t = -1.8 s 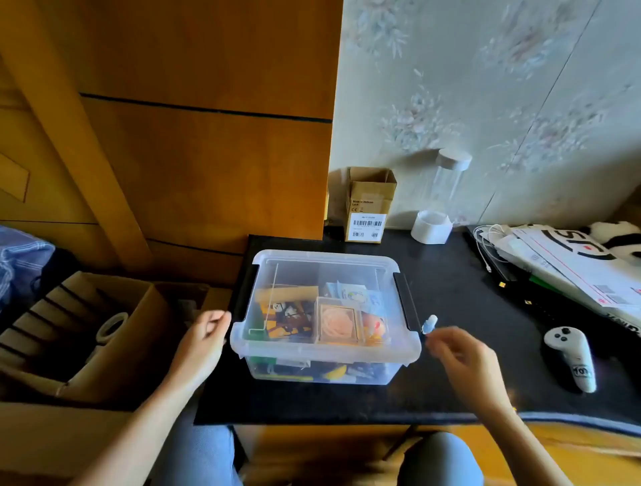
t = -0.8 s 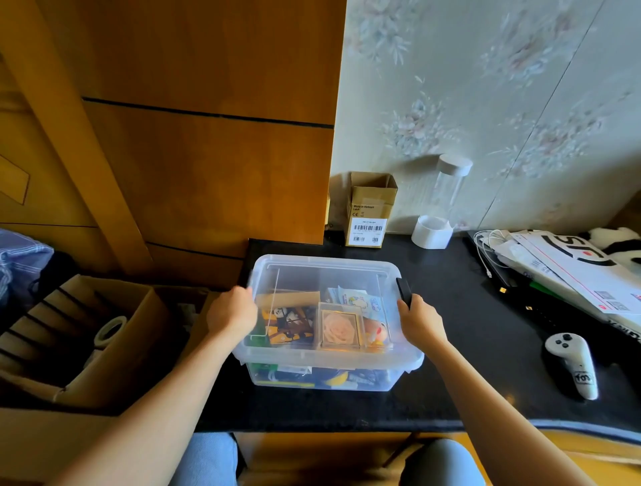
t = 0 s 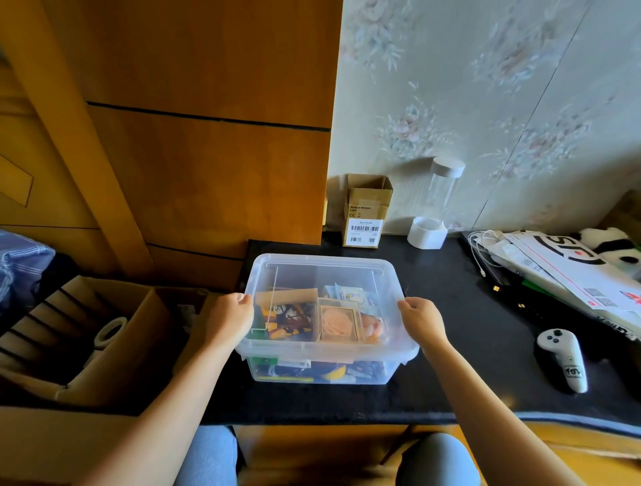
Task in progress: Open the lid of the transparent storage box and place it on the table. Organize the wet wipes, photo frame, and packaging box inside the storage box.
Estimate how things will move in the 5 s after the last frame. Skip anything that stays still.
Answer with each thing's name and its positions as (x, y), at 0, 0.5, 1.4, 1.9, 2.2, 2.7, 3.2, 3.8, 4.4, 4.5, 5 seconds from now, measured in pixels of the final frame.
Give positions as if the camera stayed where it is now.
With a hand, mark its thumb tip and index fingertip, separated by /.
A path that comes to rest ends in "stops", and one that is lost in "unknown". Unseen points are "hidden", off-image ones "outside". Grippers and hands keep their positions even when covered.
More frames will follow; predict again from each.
transparent plastic lid: (327, 305) (334, 272) (390, 254) (479, 313) (502, 341) (496, 352) (483, 349) (481, 342) stops
tiny bottle with white cap: (426, 327) (426, 327) (426, 327) (426, 327) (426, 327) (426, 327) (426, 327) (426, 327) (425, 320) (424, 321) (403, 272)
light blue wet wipes packet: (353, 299) (353, 299) (353, 299) (353, 299) (353, 299) (353, 299) (353, 299) (353, 299) (353, 299) (353, 299) (369, 303)
left hand: (243, 295)/(242, 315) (248, 269)/(247, 254) (363, 253)/(369, 239) (485, 311)/(488, 298) (511, 334)/(506, 330) (464, 373)/(468, 366) (440, 381)/(434, 364) (460, 376)/(454, 380) (359, 288)/(360, 298) (352, 287)/(354, 295) (362, 289)/(361, 289)
right hand: (404, 306)/(411, 316) (415, 281)/(413, 276) (472, 328)/(446, 283) (521, 396)/(513, 399) (551, 428)/(544, 424) (542, 413)/(533, 416) (524, 406)/(513, 424) (506, 381)/(501, 402) (416, 323)/(417, 318) (418, 325)/(416, 323) (409, 264)/(412, 272)

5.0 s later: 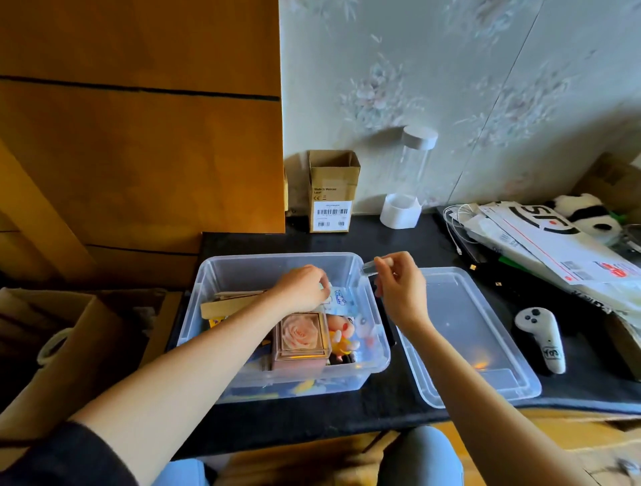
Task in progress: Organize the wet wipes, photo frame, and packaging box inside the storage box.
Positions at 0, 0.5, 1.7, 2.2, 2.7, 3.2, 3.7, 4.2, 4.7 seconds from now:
tiny bottle with white cap: (372, 268) (351, 282) (353, 282) (345, 289) (348, 282) (353, 274) (353, 275) hidden hidden
light blue wet wipes packet: (338, 300) (334, 298) (277, 228) (239, 307) (251, 375) stops
small blue and orange carton: hidden hidden (283, 262) (225, 336) (217, 350) stops
left hand: (328, 287)/(327, 287) (328, 305)/(317, 284) (277, 251)/(275, 237) (240, 304)/(229, 269) (320, 272)/(313, 284) (345, 322)/(334, 314) (347, 327)/(336, 331) (343, 316)/(326, 315) (331, 313)/(322, 308)
right hand: (378, 258)/(382, 267) (353, 274)/(356, 281) (355, 274)/(359, 282) (346, 278)/(354, 284) (349, 274)/(353, 278) (351, 273)/(358, 280) (351, 270)/(357, 281) (344, 282)/(338, 278) (339, 290)/(336, 289)

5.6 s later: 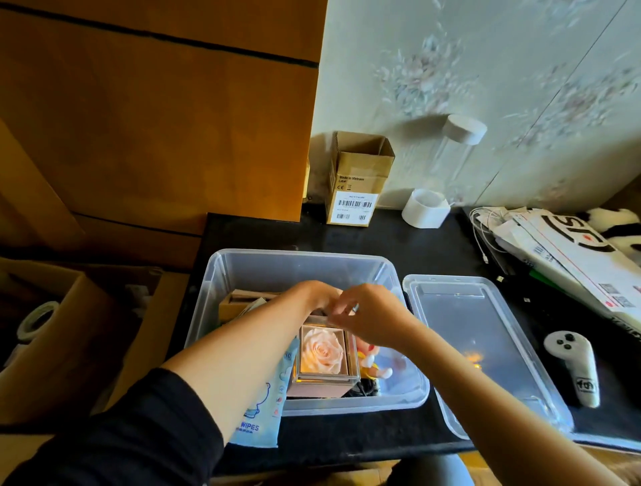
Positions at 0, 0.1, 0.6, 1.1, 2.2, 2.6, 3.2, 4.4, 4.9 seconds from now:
light blue wet wipes packet: (265, 396) (265, 396) (265, 396) (265, 336) (271, 336) (270, 335) (268, 327) (272, 281) (260, 285)
small blue and orange carton: (231, 372) (231, 372) (231, 372) (231, 372) (231, 372) (231, 372) (230, 369) (267, 261) (265, 260)
pink rose display box: (324, 356) (324, 356) (324, 356) (324, 356) (324, 356) (324, 356) (324, 356) (327, 353) (329, 299)
right hand: (326, 311)/(328, 313) (318, 323)/(322, 315) (282, 341)/(286, 331) (300, 294)/(296, 298) (366, 293)/(361, 281) (346, 278)/(357, 288) (260, 318)/(277, 312) (295, 331)/(323, 313) (327, 261)/(346, 276)

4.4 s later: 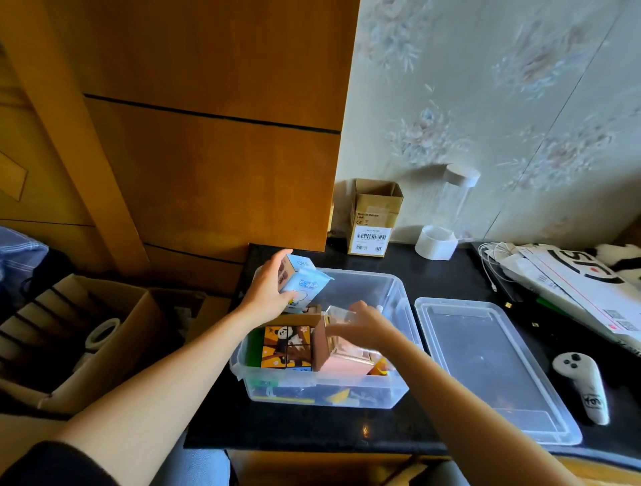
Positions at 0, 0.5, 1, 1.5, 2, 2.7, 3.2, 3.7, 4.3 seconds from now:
light blue wet wipes packet: (303, 288) (294, 292) (276, 287) stops
pink rose display box: (346, 346) (347, 302) (338, 309) (343, 306) (343, 306) hidden hidden (344, 309) (348, 314)
green and white packaging box: hidden (310, 353) (310, 353) (307, 356) (303, 351) (349, 321) (353, 307) (391, 306) (414, 289)
orange and blue panda box: (287, 347) (287, 347) (287, 347) (272, 359) (272, 351) (289, 355) stops
left hand: (294, 293)/(290, 249) (283, 296)/(277, 257) (320, 324)/(322, 312) (307, 344)/(311, 333) (297, 320)/(307, 323) (368, 325)/(368, 295) (359, 304)/(368, 296) (339, 300)/(321, 294) (369, 303)/(338, 289)
right hand: (320, 325)/(343, 317) (346, 272)/(361, 285) (353, 287)/(356, 292) (318, 345)/(331, 360) (316, 342)/(325, 346) (365, 276)/(357, 288) (380, 274)/(371, 291) (399, 287)/(403, 286) (428, 279)/(429, 276)

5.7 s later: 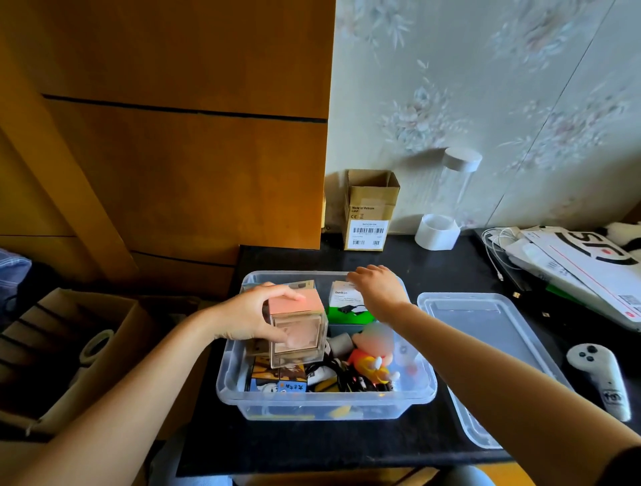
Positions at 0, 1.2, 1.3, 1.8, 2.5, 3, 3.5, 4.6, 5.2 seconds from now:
pink rose display box: (297, 324) (271, 326) stops
cartoon doll in yellow outfit: (373, 356) (373, 356) (373, 356) (373, 356) (368, 357) (330, 359) (328, 373) (335, 378) (335, 381)
left hand: (290, 339)/(306, 297) (313, 304)/(323, 300) (313, 305)/(317, 304) (328, 291)/(339, 284) (319, 297)/(328, 292) (349, 323)/(358, 314) (352, 349)/(350, 345) (352, 344)/(352, 342) (352, 343)/(351, 341)
right hand: (363, 283)/(349, 278) (357, 297)/(347, 279) (350, 297)/(343, 281) (388, 274)/(386, 279) (346, 341)/(370, 326) (345, 325)/(348, 338) (388, 372)/(385, 363) (367, 335)/(355, 325) (377, 324)/(371, 323)

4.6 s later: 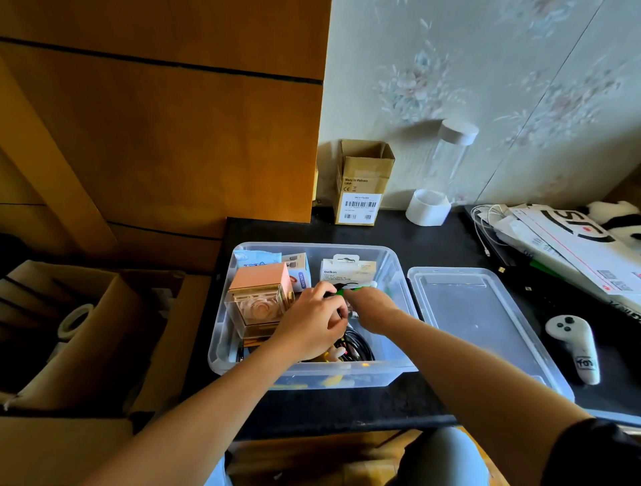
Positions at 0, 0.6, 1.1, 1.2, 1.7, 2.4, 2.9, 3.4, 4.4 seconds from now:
right hand: (358, 307)/(346, 298) (369, 297)/(363, 296) (355, 303)/(348, 303) (354, 303)/(345, 302) (354, 303)/(349, 304) (373, 304)/(365, 301) (345, 315)/(344, 316) (349, 323)/(355, 327) (369, 312)/(365, 308)

